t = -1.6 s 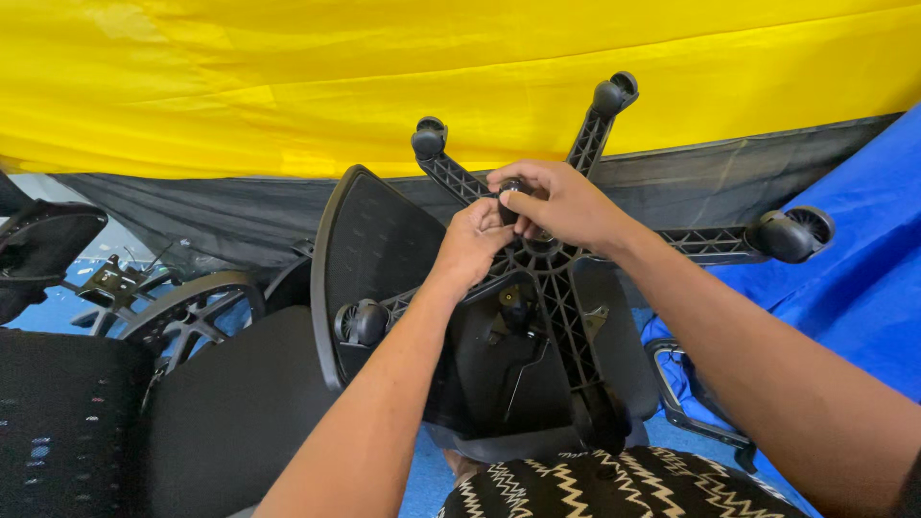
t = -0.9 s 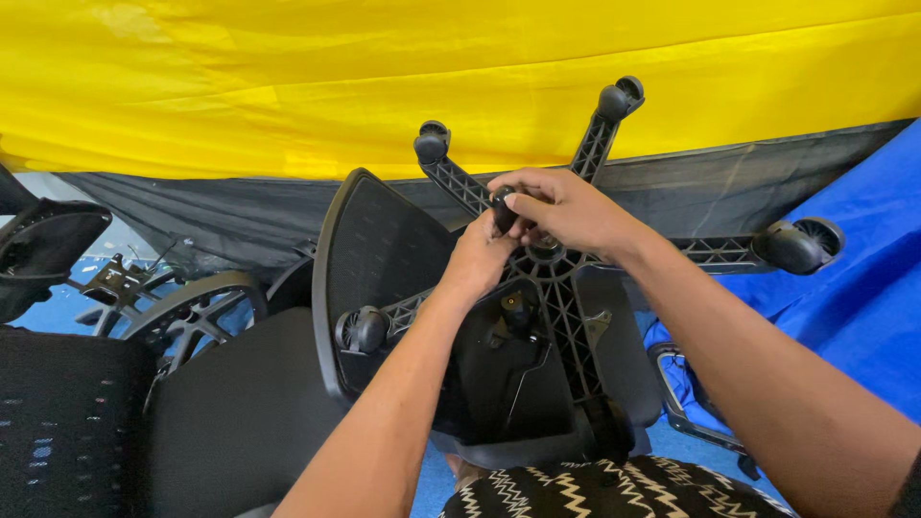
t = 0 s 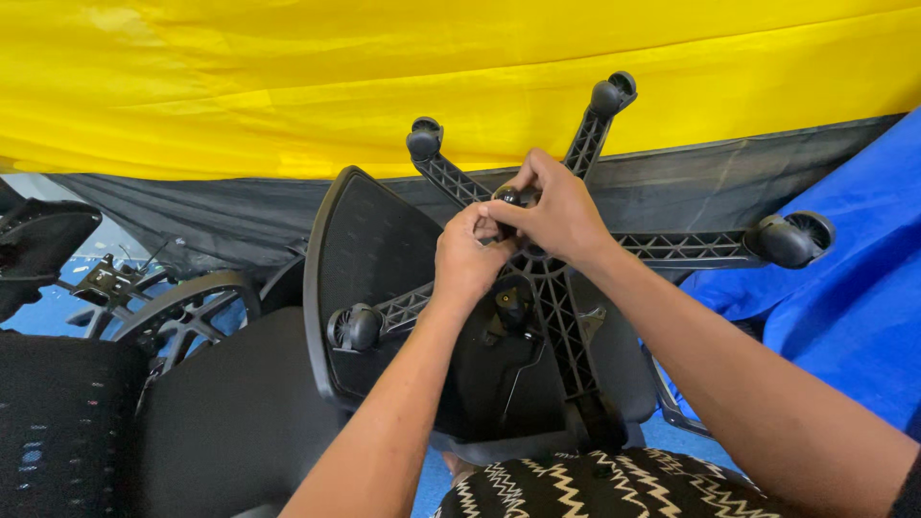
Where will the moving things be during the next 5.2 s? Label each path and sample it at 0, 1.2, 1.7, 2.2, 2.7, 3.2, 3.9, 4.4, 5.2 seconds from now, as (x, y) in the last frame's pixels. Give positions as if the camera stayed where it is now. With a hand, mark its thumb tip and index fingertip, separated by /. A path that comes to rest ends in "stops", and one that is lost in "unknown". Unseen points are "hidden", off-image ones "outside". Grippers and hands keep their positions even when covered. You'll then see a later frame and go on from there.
small glossy black knob: (508, 203) (513, 199) (517, 218) (512, 207) (507, 207) (503, 221) (494, 224) (513, 220) (523, 212)
left hand: (518, 240)/(504, 220) (522, 230)/(493, 210) (531, 234)/(511, 210) (517, 233)/(496, 212) (512, 230)/(501, 196) (511, 242)/(494, 204) (498, 252)/(490, 196) (521, 239)/(511, 200) (522, 243)/(509, 197)
right hand: (488, 206)/(523, 193) (501, 206)/(487, 194) (520, 203)/(510, 197) (510, 204)/(506, 187) (498, 206)/(498, 185) (479, 231)/(486, 199) (483, 227)/(472, 206) (507, 221)/(496, 197) (505, 222)/(520, 199)

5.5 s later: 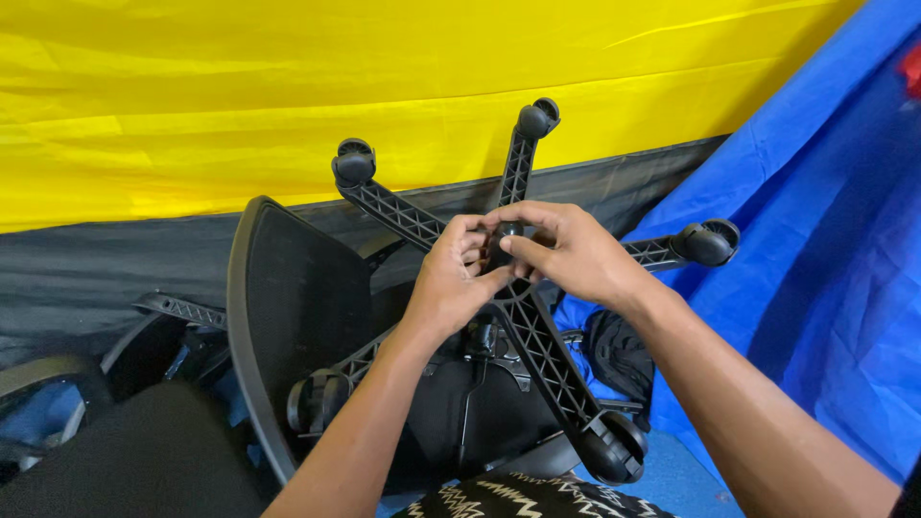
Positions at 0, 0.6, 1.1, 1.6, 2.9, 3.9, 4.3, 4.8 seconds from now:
small glossy black knob: (505, 240) (515, 246) (525, 255) (522, 249) (504, 234) (515, 234) (508, 229) (507, 226)
left hand: (514, 271)/(496, 226) (521, 272)/(504, 232) (529, 277)/(512, 235) (513, 276)/(496, 232) (512, 258)/(492, 210) stops
right hand: (505, 247)/(487, 230) (509, 255)/(499, 244) (514, 264)/(504, 248) (520, 260)/(499, 237) (507, 237)/(486, 219) (496, 235)/(526, 222) (492, 232)/(518, 220) (495, 231)/(487, 222)

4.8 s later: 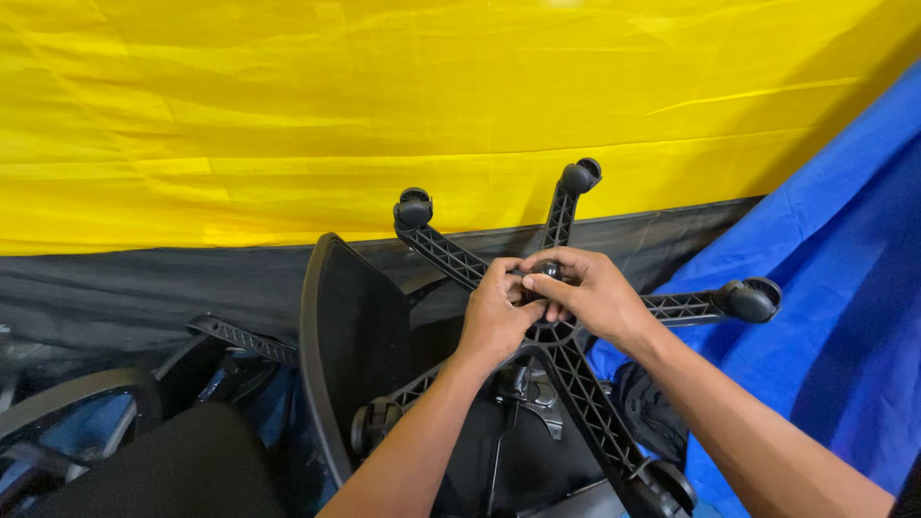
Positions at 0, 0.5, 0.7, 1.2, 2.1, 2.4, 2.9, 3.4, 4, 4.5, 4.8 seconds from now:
small glossy black knob: (543, 278) (540, 278) (534, 275) (519, 289) (500, 293) (507, 296) (526, 292) (519, 308) (546, 298) (554, 298) (555, 298)
left hand: (548, 303)/(528, 267) (541, 309)/(509, 257) (528, 306)/(495, 268) (528, 311)/(500, 283) (495, 317)/(484, 292) (512, 315)/(509, 298) (525, 313)/(502, 289) (534, 327)/(500, 277) (546, 316)/(530, 273) stops
right hand: (533, 282)/(525, 273) (516, 282)/(527, 274) (512, 283)/(527, 273) (508, 296)/(524, 281) (523, 299)/(501, 292) (522, 307)/(503, 301) (511, 305)/(534, 285) (526, 312)/(524, 290) (553, 306)/(530, 277) (562, 298)/(540, 269) (564, 296)/(537, 281)

